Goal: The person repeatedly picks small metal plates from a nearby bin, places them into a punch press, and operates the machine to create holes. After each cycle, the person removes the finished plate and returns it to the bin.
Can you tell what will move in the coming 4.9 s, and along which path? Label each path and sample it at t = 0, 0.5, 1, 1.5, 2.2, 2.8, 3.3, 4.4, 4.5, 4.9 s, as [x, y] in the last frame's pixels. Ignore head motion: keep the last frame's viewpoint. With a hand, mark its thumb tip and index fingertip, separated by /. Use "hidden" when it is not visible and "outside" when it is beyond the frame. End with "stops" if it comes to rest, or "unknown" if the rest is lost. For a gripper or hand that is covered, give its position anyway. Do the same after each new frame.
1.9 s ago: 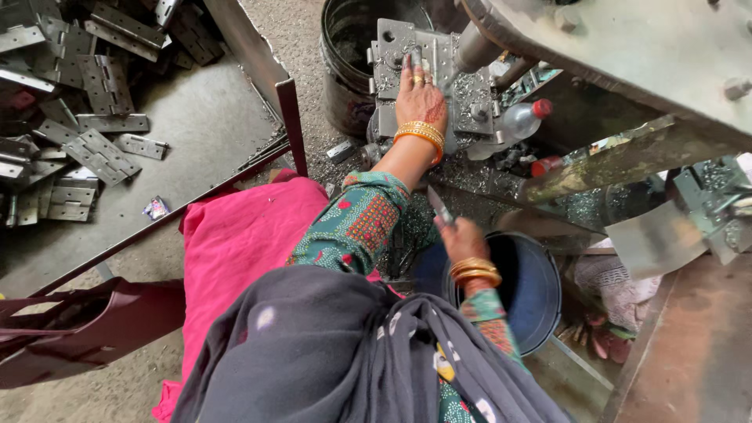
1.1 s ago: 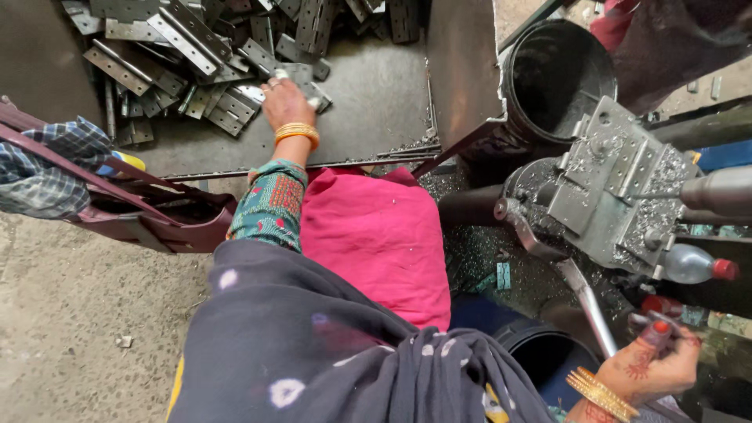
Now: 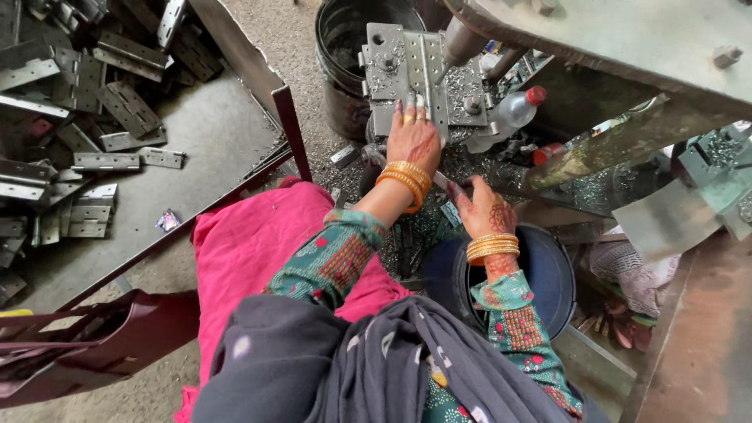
metal press lever handle: [447, 184] [430, 212] [430, 214] [437, 203] [444, 202] [444, 202] [444, 202] [441, 199] [438, 194] [431, 209]
steel hinge plate: [424, 61] [415, 54] [410, 46] hidden hidden hidden hidden hidden hidden hidden
steel hinge plate: [428, 110] [416, 101] [413, 95] [411, 66] [440, 120] [450, 125] [446, 117] [419, 123] [419, 112] [413, 98]
left hand: [430, 136]/[422, 128] [423, 127]/[414, 118] [414, 118]/[407, 107] [413, 105]/[406, 86] [435, 143]/[439, 129] [435, 138]/[426, 133] [433, 131]/[429, 132] [424, 139]/[413, 117] [421, 131]/[410, 116] [418, 122]/[410, 113]
right hand: [452, 188]/[467, 185] [426, 223]/[439, 230] [433, 222]/[446, 225] [436, 225]/[452, 223] [464, 185]/[471, 183] [462, 186]/[470, 188] [459, 188]/[469, 187] [454, 193]/[464, 195] [450, 197]/[462, 200] [444, 215]/[452, 224]

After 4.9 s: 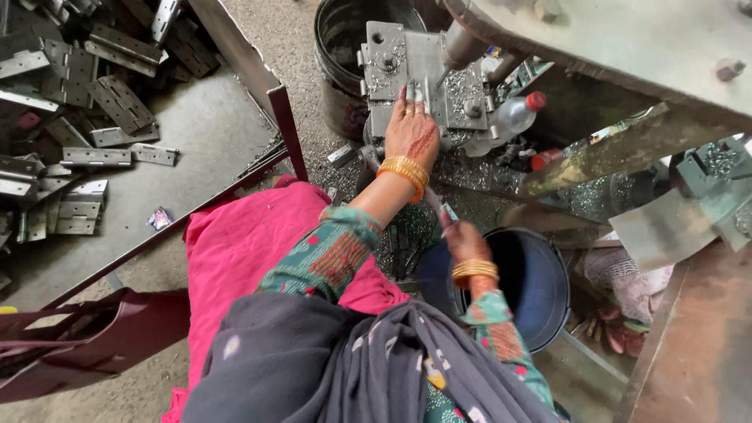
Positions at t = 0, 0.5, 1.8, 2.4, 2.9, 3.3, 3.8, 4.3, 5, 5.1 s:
metal press lever handle: [437, 207] [442, 198] [478, 210] stops
steel hinge plate: [425, 94] [424, 65] stops
steel hinge plate: hidden hidden hidden hidden hidden hidden hidden [393, 178] [438, 172] [435, 173]
steel hinge plate: [126, 135] [126, 135] [148, 142] [223, 150] stops
thin metal pin tool: hidden hidden hidden hidden hidden [205, 164] [210, 142] [373, 161] [409, 155] [411, 157]
left hand: [429, 118]/[420, 109] [425, 107]/[417, 93] [165, 173]/[142, 137] [154, 166]/[138, 157] [209, 175]/[196, 169] [215, 183]/[191, 176] [221, 150]/[211, 142] [385, 179]/[382, 162] [417, 171]/[426, 159] [417, 173]/[427, 159]
right hand: [450, 213]/[457, 222] [445, 217]/[454, 233] [497, 190]/[509, 189] [494, 185]/[507, 189] [474, 176]/[486, 186] [470, 175]/[483, 181] [421, 190]/[431, 178] [399, 200]/[396, 179] [434, 197]/[431, 176] [441, 190]/[429, 173]

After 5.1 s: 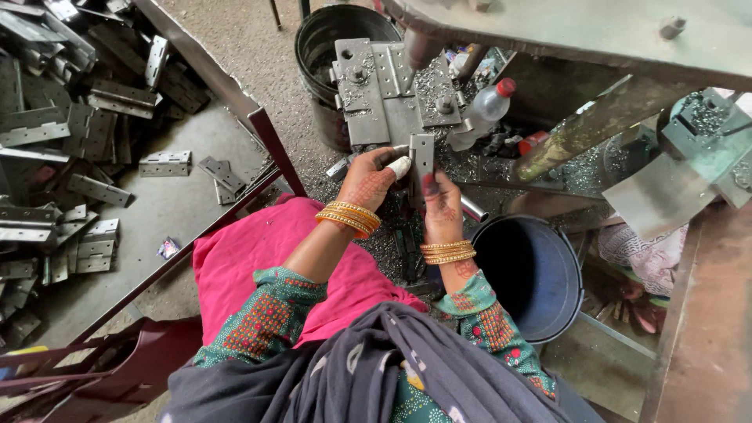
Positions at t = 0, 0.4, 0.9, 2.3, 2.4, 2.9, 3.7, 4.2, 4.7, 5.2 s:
steel hinge plate: [422, 162] [415, 158] [410, 181] [520, 120] [629, 104] [616, 73] [668, 94] [465, 166] [416, 180] [431, 155]
thin metal pin tool: [397, 149] hidden hidden [401, 140] [402, 150] [403, 169] [404, 172] [448, 142] [408, 144] [377, 145]
left hand: [404, 164]/[413, 150] [427, 156]/[425, 164] [420, 164]/[406, 166] [402, 155]/[400, 140] [402, 165]/[400, 152] [398, 187]/[399, 175] [399, 196]/[401, 183] [454, 167]/[450, 152] [406, 176]/[411, 168] [407, 150]/[406, 138]
right hand: [427, 176]/[416, 162] [425, 180]/[417, 165] [427, 194]/[416, 165] [515, 163]/[515, 120] [593, 126]/[617, 74] [646, 101]/[602, 78] [635, 103]/[621, 85] [463, 189]/[457, 170] [448, 179]/[431, 178] [448, 164]/[436, 159]

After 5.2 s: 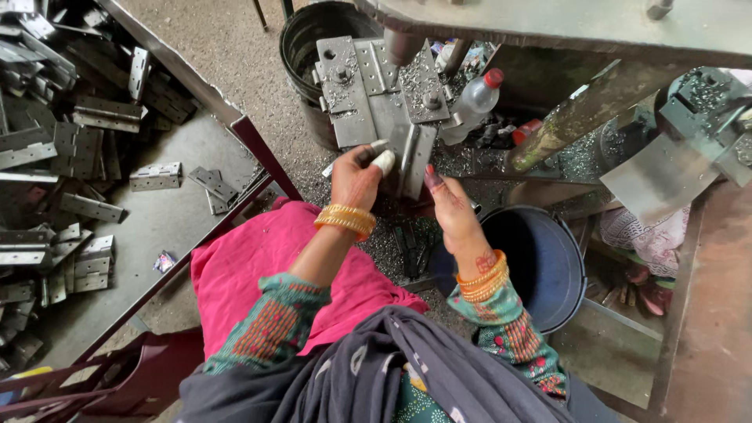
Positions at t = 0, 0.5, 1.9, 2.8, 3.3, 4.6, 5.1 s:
metal press lever handle: [468, 202] [425, 178] [442, 200] [433, 190] [425, 188] [423, 210] [432, 195]
steel hinge plate: [377, 67] [377, 67] [377, 67] [377, 67] [368, 44] hidden hidden
steel hinge plate: [412, 161] [397, 124] [440, 167] [404, 118] [388, 107] [376, 65] [414, 99]
left hand: [389, 157]/[386, 144] [398, 150]/[391, 133] [436, 169]/[421, 159] [408, 147]/[405, 140] [392, 135]/[382, 121] [378, 98]/[375, 87] [412, 111]/[407, 104]
right hand: [430, 169]/[418, 164] [439, 197]/[445, 189] [450, 186]/[439, 168] [427, 199]/[440, 188] [432, 202]/[438, 186] [413, 228]/[433, 231] [444, 174]/[456, 168]

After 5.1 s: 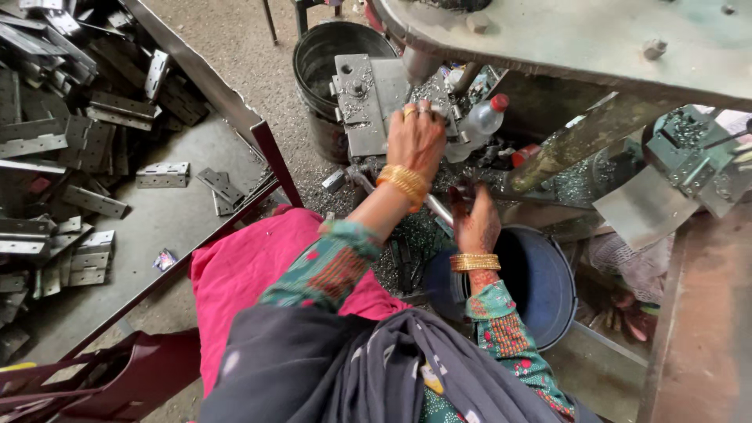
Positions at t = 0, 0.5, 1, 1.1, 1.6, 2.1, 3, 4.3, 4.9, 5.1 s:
metal press lever handle: [439, 210] [432, 199] [429, 223] [430, 218] [436, 208] [435, 212] [458, 209] [458, 209] [444, 204] [440, 206]
steel hinge plate: [429, 118] [405, 125] [406, 121] [405, 124] [400, 102] [396, 86] [407, 84] stops
steel hinge plate: [221, 187] [221, 187] [221, 187] [221, 187] [221, 187] [221, 187] [249, 188] [370, 212] [412, 136] [410, 137]
left hand: [426, 129]/[421, 122] [411, 147]/[400, 137] [410, 141]/[401, 128] [409, 141]/[401, 122] [401, 126]/[395, 114] [401, 120]/[393, 104] [273, 183]/[264, 186] [370, 203]/[367, 189] [418, 157]/[409, 155] [422, 163]/[414, 159]
right hand: [453, 190]/[464, 185] [440, 202]/[453, 196] [424, 235]/[441, 244] [434, 229]/[447, 240] [438, 229]/[444, 234] [437, 230]/[455, 234] [464, 212]/[475, 202] [385, 222]/[378, 203] [449, 216]/[460, 208] [447, 218]/[458, 212]

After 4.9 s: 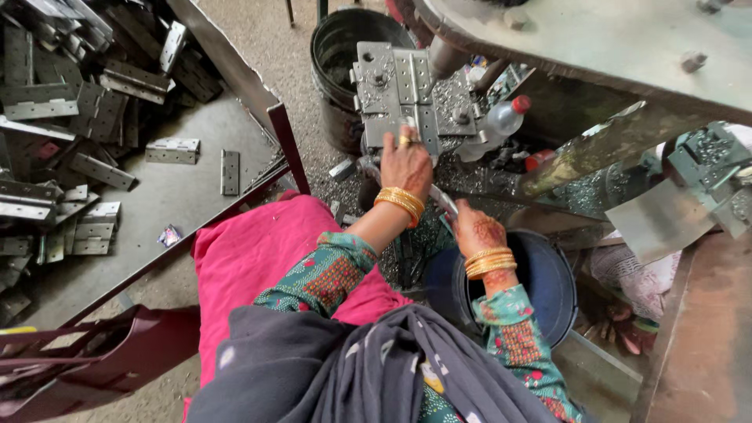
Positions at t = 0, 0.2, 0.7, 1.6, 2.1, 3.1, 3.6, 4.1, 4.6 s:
metal press lever handle: [444, 201] [440, 203] [433, 210] [433, 211] [425, 226] [443, 205] [429, 221] [426, 222] [424, 225]
steel hinge plate: [412, 78] [410, 79] [406, 58] [403, 46] hidden hidden hidden hidden hidden
steel hinge plate: [417, 129] [414, 130] [411, 109] [407, 92] [404, 72] [420, 140] [407, 115] [406, 109] [406, 107]
left hand: [421, 152]/[413, 149] [424, 158]/[417, 154] [417, 142]/[404, 131] [405, 115]/[401, 97] [409, 98]/[404, 86] [411, 155]/[405, 151] [409, 138]/[403, 134] [409, 138]/[407, 131] [417, 137]/[412, 130]
right hand: [448, 214]/[459, 206] [445, 215]/[457, 210] [443, 220]/[451, 226] [444, 220]/[447, 243] [435, 225]/[442, 241] [470, 185]/[471, 186] [431, 227]/[445, 235] [430, 227]/[438, 229] [429, 227]/[439, 239]

